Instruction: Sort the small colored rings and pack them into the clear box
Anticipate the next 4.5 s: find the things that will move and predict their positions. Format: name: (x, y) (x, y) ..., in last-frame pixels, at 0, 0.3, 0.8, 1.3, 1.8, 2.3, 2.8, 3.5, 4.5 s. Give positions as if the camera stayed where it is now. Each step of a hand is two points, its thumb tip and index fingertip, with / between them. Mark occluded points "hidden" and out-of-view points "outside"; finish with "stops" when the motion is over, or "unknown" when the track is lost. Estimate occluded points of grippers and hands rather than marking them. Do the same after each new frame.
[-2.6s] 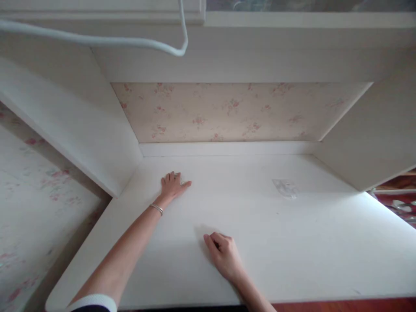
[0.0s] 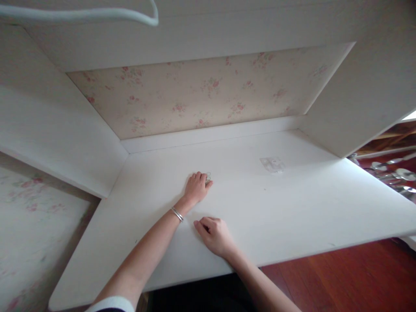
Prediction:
left hand: (212, 183)/(207, 179) (212, 181)/(208, 183) (207, 173)/(206, 177) (198, 186)/(200, 183) (200, 192)/(203, 191) (198, 177)/(200, 175) (192, 174)/(197, 174) (198, 189)/(202, 187) (211, 201)/(212, 190)

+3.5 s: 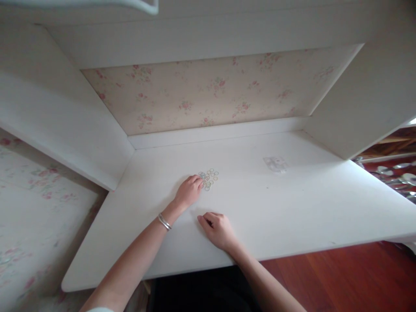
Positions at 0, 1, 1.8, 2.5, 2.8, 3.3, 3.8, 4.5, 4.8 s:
left hand: (203, 184)/(207, 183) (215, 196)/(216, 186) (211, 196)/(211, 189) (214, 193)/(215, 189) (215, 192)/(216, 189) (212, 185)/(211, 178) stops

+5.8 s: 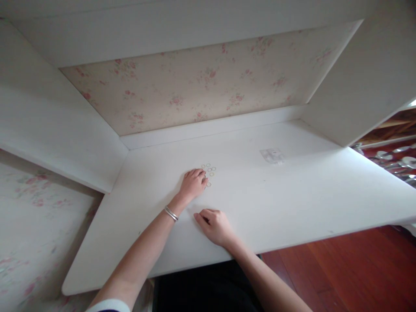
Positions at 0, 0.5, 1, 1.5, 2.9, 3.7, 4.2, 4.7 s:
left hand: (208, 179)/(208, 174) (209, 177)/(209, 170) (188, 193)/(189, 191) (194, 189)/(198, 184) (164, 194)/(167, 192) stops
right hand: (198, 215)/(204, 226) (198, 215)/(204, 226) (197, 216)/(204, 227) (203, 198)/(202, 199) (217, 190)/(216, 190) (218, 190)/(216, 190) (210, 188)/(207, 184) (201, 185)/(202, 188)

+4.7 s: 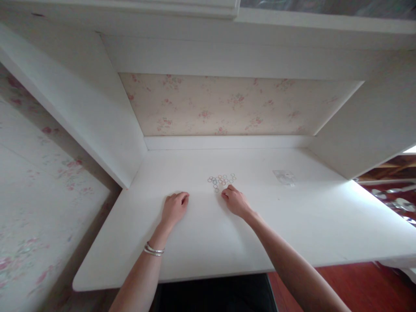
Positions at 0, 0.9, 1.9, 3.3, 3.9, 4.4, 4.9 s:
small yellow ring: (222, 191) (214, 210) stops
small yellow ring: hidden (232, 183) (213, 210) stops
small pink ring: hidden hidden (224, 182) (225, 185) (221, 209) stops
left hand: (187, 197)/(189, 197) (193, 199)/(194, 197) (192, 199)/(194, 197) (192, 198)/(194, 197) (192, 200)/(194, 198) (223, 192)/(224, 190) (225, 191)/(225, 194)
right hand: (224, 194)/(222, 197) (236, 188)/(233, 185) (215, 211)/(212, 214) (226, 187)/(223, 190) (225, 211)/(220, 212) (239, 205)/(233, 207) (239, 205)/(233, 207)

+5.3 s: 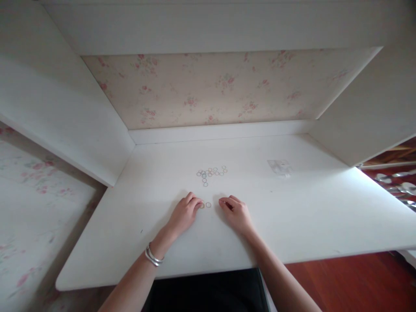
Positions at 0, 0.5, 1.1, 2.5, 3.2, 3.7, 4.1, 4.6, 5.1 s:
small blue-green ring: (205, 185) (205, 185) (205, 183) (215, 191) (215, 204) stops
small blue-green ring: hidden hidden hidden hidden (207, 178) (214, 194) (216, 204) (217, 203) (219, 205)
left hand: (201, 204)/(203, 205) (201, 207)/(203, 207) (201, 208)/(204, 208) (200, 207)/(202, 208) (194, 201)/(197, 203) (194, 202)/(197, 205) (195, 201)/(198, 204) (197, 201)/(199, 204) (199, 195)/(202, 197)
right hand: (223, 201)/(218, 203) (222, 202)/(218, 203) (208, 190)/(204, 185) (213, 191)/(211, 192) (206, 181)/(207, 183) (215, 195)/(212, 195) (219, 207)/(213, 206) (222, 207)/(214, 206) (227, 200)/(223, 200)

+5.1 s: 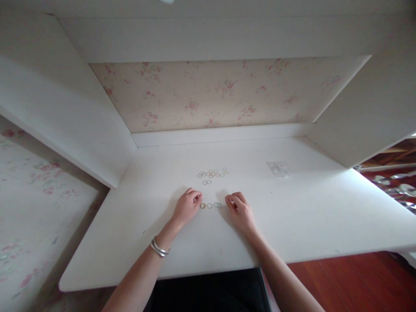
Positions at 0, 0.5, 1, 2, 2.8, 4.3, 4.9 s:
small blue-green ring: (205, 183) (207, 181) (201, 190) (198, 193) (218, 205) stops
small dark ring: (209, 182) (209, 182) (209, 182) (209, 182) (209, 182) (192, 194) (192, 195)
left hand: (202, 196)/(204, 198) (211, 184)/(211, 186) (202, 191)/(203, 192) (196, 194)/(198, 195) (217, 206)/(219, 207) (192, 194)/(194, 195) (192, 194)/(194, 196)
right hand: (229, 200)/(225, 201) (228, 202)/(226, 201) (223, 207)/(219, 209) (217, 207)/(214, 208) (231, 197)/(227, 199) (210, 188)/(208, 190) (219, 186)/(216, 187)

